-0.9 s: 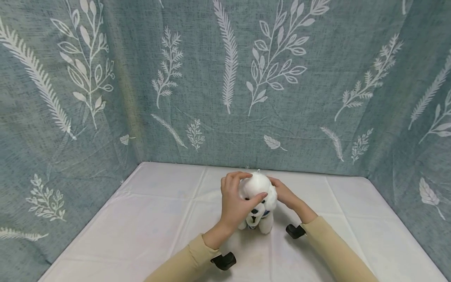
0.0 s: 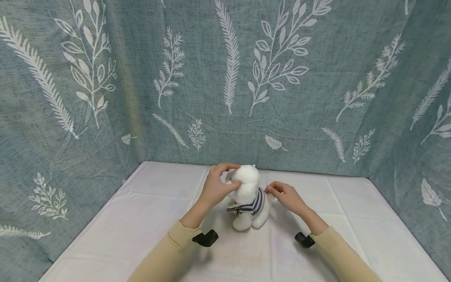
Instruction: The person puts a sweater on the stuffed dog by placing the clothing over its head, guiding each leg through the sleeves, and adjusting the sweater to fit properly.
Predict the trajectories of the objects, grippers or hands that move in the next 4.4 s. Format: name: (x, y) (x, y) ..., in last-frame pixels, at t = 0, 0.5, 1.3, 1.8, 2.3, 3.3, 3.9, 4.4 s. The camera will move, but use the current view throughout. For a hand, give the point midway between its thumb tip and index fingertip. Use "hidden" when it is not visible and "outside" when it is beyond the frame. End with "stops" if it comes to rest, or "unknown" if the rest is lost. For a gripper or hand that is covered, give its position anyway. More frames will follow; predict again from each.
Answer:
left hand: (231, 173) (224, 168) (231, 171) (231, 171) (231, 172) (231, 173) (231, 172) (217, 161)
right hand: (256, 187) (255, 194) (256, 208) (255, 197) (261, 195) (245, 184) (247, 182) (240, 193)

